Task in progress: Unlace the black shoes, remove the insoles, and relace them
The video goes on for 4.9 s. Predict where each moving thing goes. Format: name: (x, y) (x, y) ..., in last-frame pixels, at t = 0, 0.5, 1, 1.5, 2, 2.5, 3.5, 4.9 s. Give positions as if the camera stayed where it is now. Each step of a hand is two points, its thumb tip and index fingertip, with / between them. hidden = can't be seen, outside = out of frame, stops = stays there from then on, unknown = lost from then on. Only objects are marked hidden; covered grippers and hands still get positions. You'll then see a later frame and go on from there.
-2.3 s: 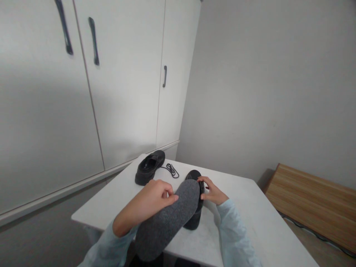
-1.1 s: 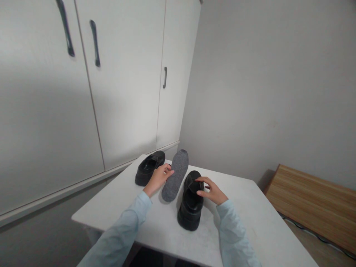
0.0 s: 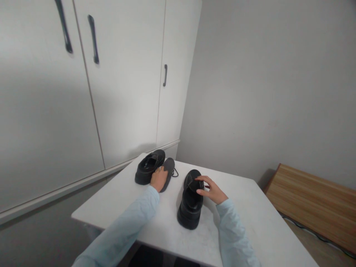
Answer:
black shoe: (191, 199) (191, 199) (192, 190) (192, 195) (192, 195) (183, 179) (168, 170) (165, 171)
left hand: (165, 173)/(167, 174) (171, 173)/(174, 171) (202, 224)/(203, 196) (194, 214)/(199, 205) (194, 211)/(200, 203) (184, 196)/(191, 188) (166, 183)/(171, 173) (191, 198)/(196, 195)
right hand: (197, 191)/(196, 180) (197, 191)/(196, 181) (197, 189)/(196, 181) (204, 176)/(201, 179) (204, 177)/(203, 181) (205, 178)/(203, 180) (204, 179)/(202, 182) (199, 185)/(197, 187)

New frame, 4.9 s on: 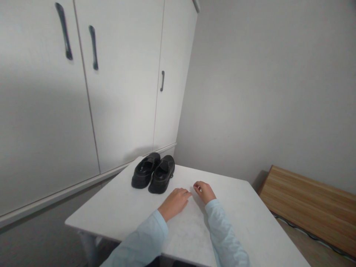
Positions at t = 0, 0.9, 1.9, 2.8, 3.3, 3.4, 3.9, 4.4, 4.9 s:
black shoe: (162, 174) (162, 174) (164, 171) (182, 177) (193, 189) (193, 189) (192, 190) (191, 193) (192, 193)
left hand: (187, 200)/(192, 197) (183, 196)/(188, 195) (160, 188)/(167, 176) (188, 195)/(195, 190) (200, 208)/(205, 206) (200, 207)/(205, 204) (198, 211)/(204, 201) (170, 183)/(170, 175) (161, 186)/(163, 180)
right hand: (195, 187)/(193, 189) (199, 198)/(194, 198) (201, 197)/(197, 196) (205, 194)/(202, 193) (207, 192)/(203, 191) (206, 192)/(202, 190) (203, 190)/(200, 183) (195, 201)/(194, 194) (196, 199)/(199, 197)

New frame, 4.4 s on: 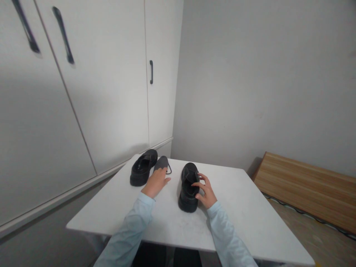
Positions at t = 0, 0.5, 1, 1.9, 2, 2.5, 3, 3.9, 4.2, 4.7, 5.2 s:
black shoe: (189, 187) (191, 187) (192, 187) (197, 187) stops
gray insole: (160, 166) (159, 169) (158, 169) (183, 181) (183, 183) (180, 187) stops
black shoelace: (169, 169) (169, 169) (169, 169) (169, 169) (169, 169) (169, 169) (165, 165) (173, 173) (174, 179) (174, 186) (177, 188)
left hand: (169, 178)/(168, 171) (160, 182)/(161, 176) (156, 178)/(157, 177) (186, 191)/(187, 193) (186, 195)/(188, 197) (183, 188)/(183, 190) (172, 172)/(167, 163) (166, 177)/(170, 176) (169, 185)/(172, 184) (170, 193)/(174, 186) (174, 167)/(176, 169)
right hand: (193, 194)/(192, 187) (194, 192)/(198, 190) (196, 192)/(200, 189) (200, 189)/(204, 190) (200, 188)/(205, 190) (207, 182)/(203, 189) (205, 182)/(202, 183) stops

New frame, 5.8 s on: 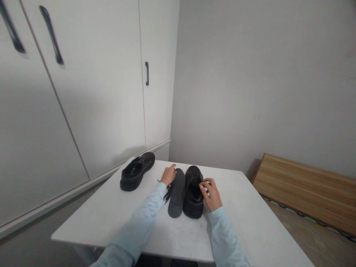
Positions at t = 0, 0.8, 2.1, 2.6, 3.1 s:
black shoe: (194, 191) (193, 192) (196, 195) (192, 194) (185, 194)
gray insole: (177, 193) (181, 188) (180, 218) (175, 220) (190, 223)
left hand: (175, 172)/(176, 165) (178, 163)/(180, 163) (193, 179)/(196, 181) (191, 184)/(195, 186) (191, 185)/(190, 190)
right hand: (201, 186)/(198, 187) (200, 186)/(193, 186) (194, 181)/(192, 181) stops

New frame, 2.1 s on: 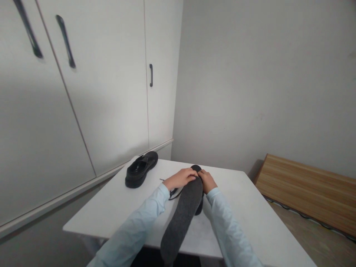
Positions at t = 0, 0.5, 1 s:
black shoe: (199, 193) (194, 192) (187, 192)
gray insole: (183, 214) (178, 215) (193, 219)
left hand: (195, 177)/(198, 180) (194, 182)/(198, 184) (193, 183)/(193, 188)

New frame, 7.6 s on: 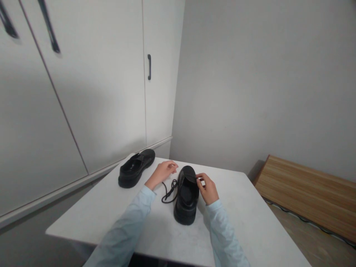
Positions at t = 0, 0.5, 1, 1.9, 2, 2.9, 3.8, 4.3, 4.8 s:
left hand: (178, 167)/(179, 169) (163, 178)/(159, 176) (160, 175)/(163, 171) (174, 172)/(176, 173) (175, 171)/(177, 172) (178, 174)/(181, 175) (179, 175)/(181, 176) (180, 175)/(182, 175) (180, 174)/(183, 173)
right hand: (198, 180)/(195, 178) (198, 180)/(195, 178) (191, 185)/(186, 176) (187, 185)/(184, 173) (186, 185)/(183, 175) (186, 186)/(184, 178) (190, 178)/(186, 170) (189, 177)/(186, 174) (187, 176)/(186, 176)

